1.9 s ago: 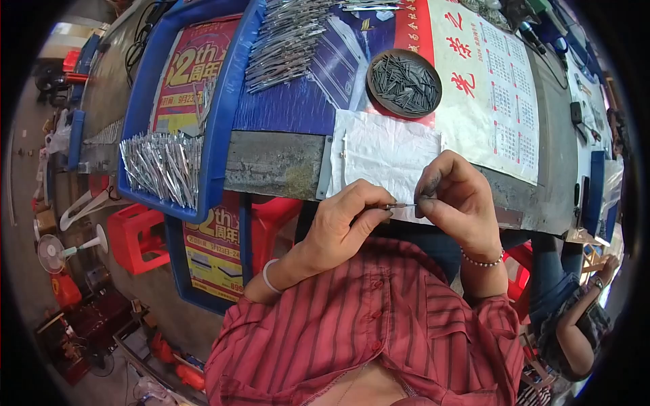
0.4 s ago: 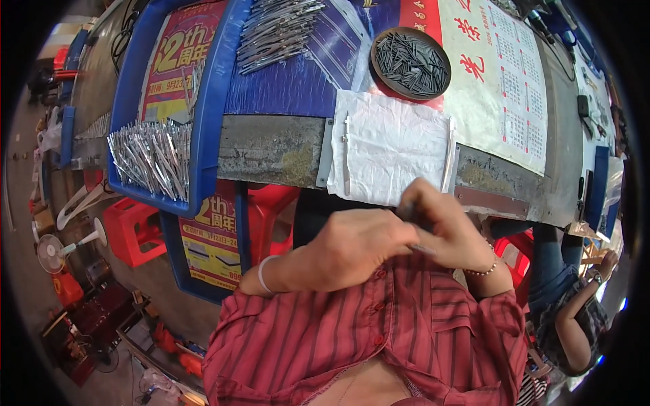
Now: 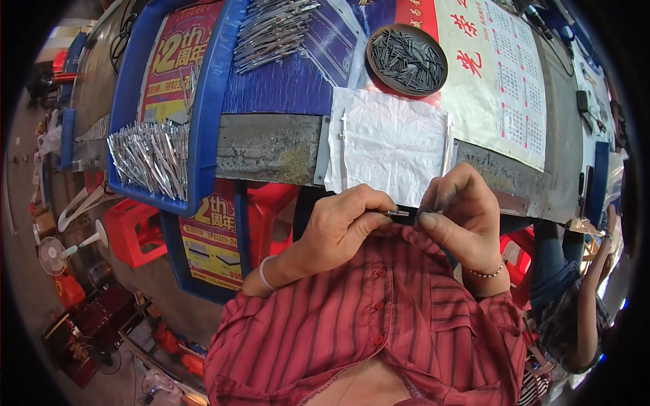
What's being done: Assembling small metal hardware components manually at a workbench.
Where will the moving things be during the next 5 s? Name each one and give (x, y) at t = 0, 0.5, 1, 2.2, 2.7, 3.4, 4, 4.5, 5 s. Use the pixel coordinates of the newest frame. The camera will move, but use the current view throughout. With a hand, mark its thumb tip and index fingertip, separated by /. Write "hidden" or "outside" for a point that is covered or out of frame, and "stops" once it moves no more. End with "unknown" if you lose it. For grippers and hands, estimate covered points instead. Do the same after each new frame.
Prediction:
slim silver metal piece: (397, 213) (399, 215) (401, 221) (421, 206) (452, 167) hidden hidden hidden hidden
left hand: (383, 217)/(388, 207) (384, 216)/(388, 209) (387, 226)/(391, 216) (398, 218)/(410, 201) (437, 171)/(448, 155) outside (439, 322)/(441, 317) (427, 309)/(438, 303) (436, 302)/(438, 296)
right hand: (425, 222)/(437, 202) (419, 218)/(432, 202) (423, 221)/(430, 209) (436, 199)/(441, 203) (468, 172)/(460, 174) (487, 219)/(487, 219) (485, 256)/(484, 254) (481, 257)/(481, 256) (480, 195)/(484, 188)

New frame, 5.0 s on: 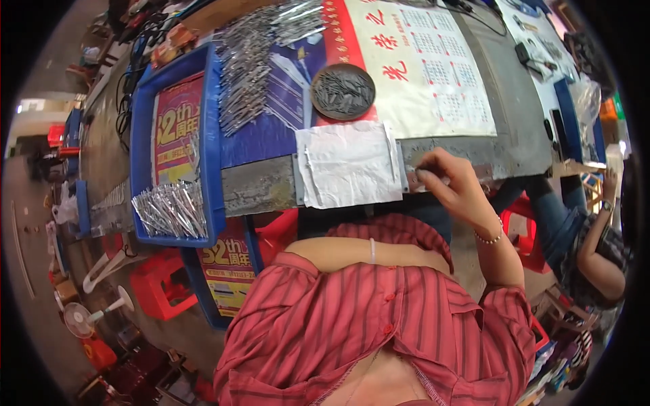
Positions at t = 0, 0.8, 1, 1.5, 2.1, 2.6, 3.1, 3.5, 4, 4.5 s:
slim silver metal piece: hidden hidden hidden (158, 124) (364, 178) (372, 186) (364, 192) stops
left hand: (437, 285)/(441, 280) (180, 143)/(181, 146) (190, 145)/(188, 153) (166, 133)/(164, 133) (353, 189)/(361, 170) (359, 199)/(366, 176) (359, 200)/(363, 183) (358, 207)/(360, 190) (355, 202)/(357, 188) (354, 208)/(355, 194)
right hand: (423, 175)/(427, 169) (357, 85)/(355, 79) (354, 80)/(357, 76) (361, 84)/(365, 86) (375, 178)/(377, 171) (382, 188)/(380, 181) (384, 185)/(382, 182) (377, 185)/(378, 185) (379, 186)/(382, 187) (377, 194)/(382, 193)

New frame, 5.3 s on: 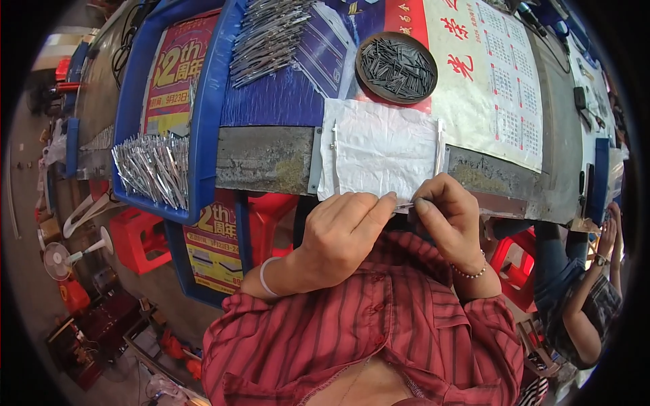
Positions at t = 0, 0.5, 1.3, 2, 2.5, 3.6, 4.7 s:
slim silver metal piece: hidden hidden hidden hidden hidden (396, 185) (410, 181)
left hand: (381, 215)/(392, 198) (381, 210)/(401, 192) outside (165, 90)/(168, 88) (202, 99)/(200, 105) (390, 201)/(400, 182) (403, 200)/(409, 186)
right hand: (418, 204)/(422, 206) (425, 195)/(425, 200) (461, 191)/(469, 188) (475, 173)/(474, 172) (475, 172)/(474, 171) (420, 63)/(422, 58) (454, 128)/(443, 110)

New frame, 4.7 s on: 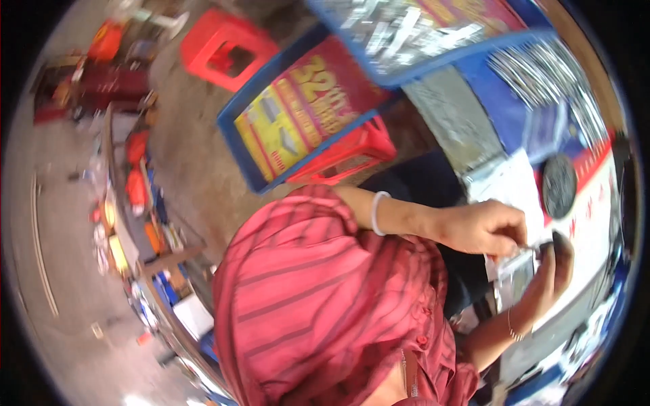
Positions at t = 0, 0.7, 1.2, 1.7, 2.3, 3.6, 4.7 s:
slim silver metal piece: (524, 248) (509, 243) (508, 245) (506, 248) (515, 249) hidden hidden
left hand: (510, 253)/(519, 249) (493, 240)/(502, 235) (494, 243)/(501, 239) (495, 243)/(508, 239) (502, 243)/(515, 241) unknown
right hand: (552, 249)/(556, 234) (535, 253)/(533, 249) (537, 253)/(531, 248) (515, 259)/(516, 257) (525, 257)/(522, 254) (517, 267)/(523, 267) (518, 253)/(522, 252)

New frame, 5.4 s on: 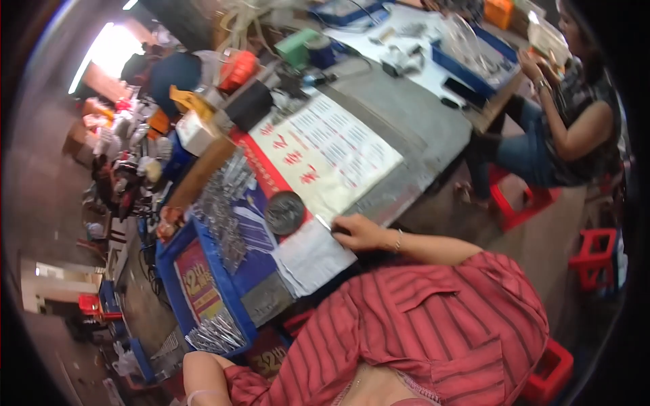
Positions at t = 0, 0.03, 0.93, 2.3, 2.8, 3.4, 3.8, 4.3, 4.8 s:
slim silver metal piece: hidden hidden hidden hidden hidden hidden (216, 285) (184, 285) (302, 298)
left hand: outside outside (390, 363)/(432, 336) outside/(325, 404) (196, 300)/(199, 297) (219, 285)/(220, 289) (219, 289)/(216, 290) (176, 284)/(173, 281) (299, 297)/(295, 281)
right hand: (338, 236)/(338, 231) (337, 236)/(337, 231) (344, 235)/(342, 229) (346, 225)/(344, 223) (355, 223)/(355, 224) (351, 227)/(351, 225) (337, 230)/(337, 227) (292, 204)/(284, 201) (283, 200)/(281, 196)

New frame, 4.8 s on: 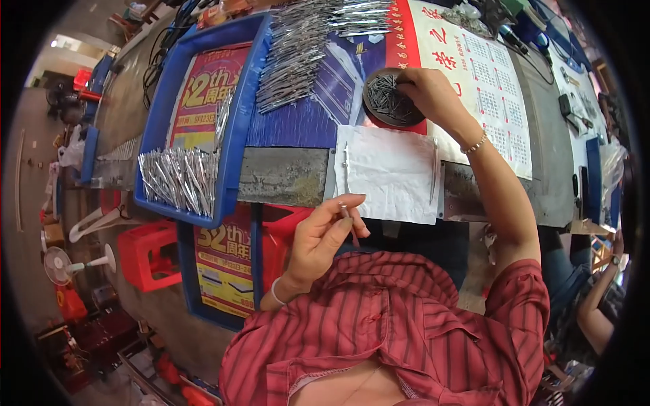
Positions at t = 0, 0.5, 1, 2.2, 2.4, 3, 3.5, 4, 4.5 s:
slim silver metal piece: (349, 225) (396, 222) (401, 222) (408, 235) (409, 233) (407, 232) (407, 243) (411, 253) (417, 239)
left hand: (346, 222)/(358, 196) (390, 229)/(395, 218) (395, 230)/(400, 219) (400, 242)/(401, 231) (401, 242)/(403, 231) (398, 240)/(401, 230) (400, 248)/(402, 239) (404, 261)/(407, 252) (406, 249)/(406, 234)
right hand: (405, 87)/(404, 81) (420, 183)/(421, 181) (427, 206)/(426, 202) (429, 232)/(433, 219) (430, 234)/(435, 218) (429, 229)/(435, 214) (432, 245)/(434, 233) (432, 254)/(432, 245) (435, 236)/(437, 233)

